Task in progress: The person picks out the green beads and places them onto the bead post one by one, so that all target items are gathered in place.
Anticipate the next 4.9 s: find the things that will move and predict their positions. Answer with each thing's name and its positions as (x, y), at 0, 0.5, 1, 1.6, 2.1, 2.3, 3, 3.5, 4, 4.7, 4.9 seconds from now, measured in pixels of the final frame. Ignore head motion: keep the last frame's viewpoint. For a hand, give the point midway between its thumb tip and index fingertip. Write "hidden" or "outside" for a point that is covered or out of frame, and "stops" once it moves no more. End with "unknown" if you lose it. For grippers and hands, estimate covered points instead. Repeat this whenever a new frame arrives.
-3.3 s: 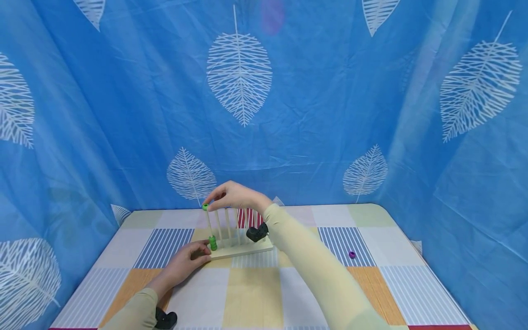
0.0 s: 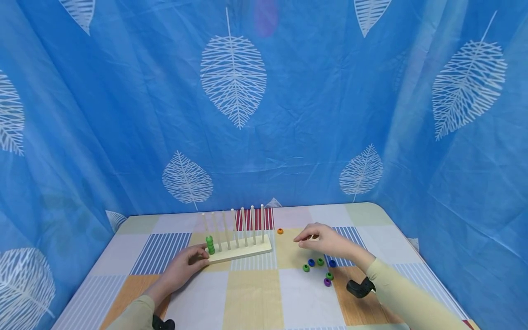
green bead: (330, 276) (330, 276) (330, 276) (330, 276) (329, 275) (329, 275) (329, 275) (330, 275) (330, 275) (333, 263) (331, 252)
right hand: (299, 244) (314, 255) (327, 263) (333, 275) (331, 276) (331, 276) (330, 276) (330, 276) (330, 277) (334, 266) (333, 255)

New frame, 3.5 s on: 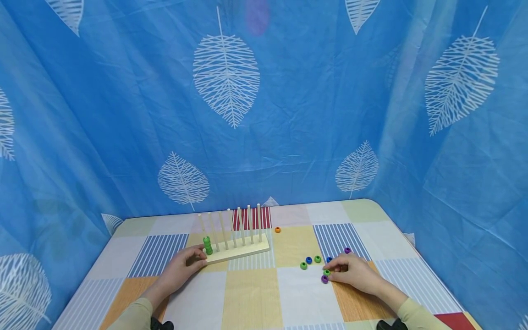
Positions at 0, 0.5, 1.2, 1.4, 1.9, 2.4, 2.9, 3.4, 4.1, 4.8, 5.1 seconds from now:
green bead: (327, 272) (327, 273) (330, 260) (328, 250) (317, 230) (308, 210) (294, 196) (282, 195) (272, 191) (254, 188) (243, 188)
right hand: (327, 274) (328, 274) (331, 263) (329, 253) (320, 233) (311, 213) (296, 199) (284, 198) (273, 192) (254, 189) (244, 190)

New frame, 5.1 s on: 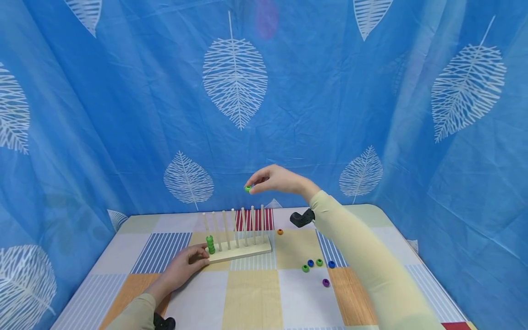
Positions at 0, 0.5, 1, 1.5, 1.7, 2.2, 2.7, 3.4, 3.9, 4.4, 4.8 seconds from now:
green bead: (248, 189) (231, 194) (218, 199) (209, 204) (206, 206) (203, 211) (203, 213) (209, 235) stops
right hand: (249, 190) (233, 195) (219, 200) (209, 205) (208, 207) (203, 211) (203, 213) (213, 205) (235, 201) (254, 201) (270, 206)

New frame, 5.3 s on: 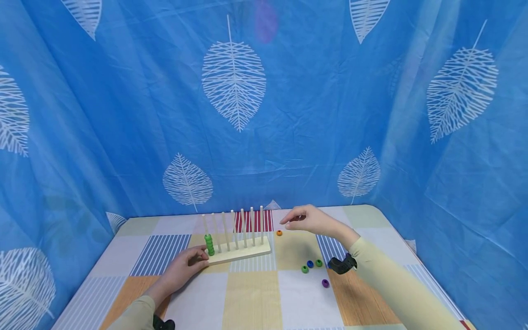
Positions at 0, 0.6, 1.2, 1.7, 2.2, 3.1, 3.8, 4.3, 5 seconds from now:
right hand: (285, 226) (300, 243) (312, 252) (316, 256) (319, 260) (320, 264) stops

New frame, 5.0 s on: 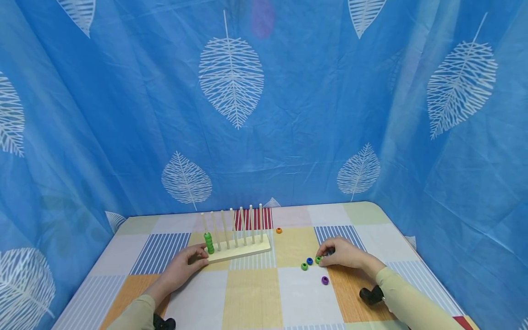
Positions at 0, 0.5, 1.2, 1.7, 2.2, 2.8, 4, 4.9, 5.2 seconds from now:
green bead: (318, 259) (318, 260) (317, 238) (310, 219) (295, 211) (276, 205) (241, 200) (220, 202) (214, 204)
right hand: (320, 262) (320, 262) (320, 240) (313, 221) (296, 212) (278, 206) (243, 202) (221, 203) (215, 206)

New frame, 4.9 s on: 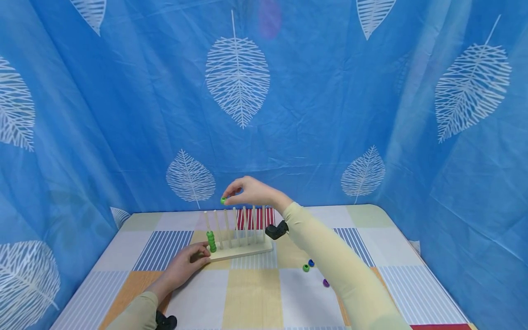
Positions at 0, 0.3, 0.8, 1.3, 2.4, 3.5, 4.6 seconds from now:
green bead: (224, 201) (218, 203) (210, 206) (206, 208) (205, 210) (209, 229) (209, 229)
right hand: (225, 203) (219, 205) (211, 208) (208, 209) (206, 210) (207, 211) (248, 192)

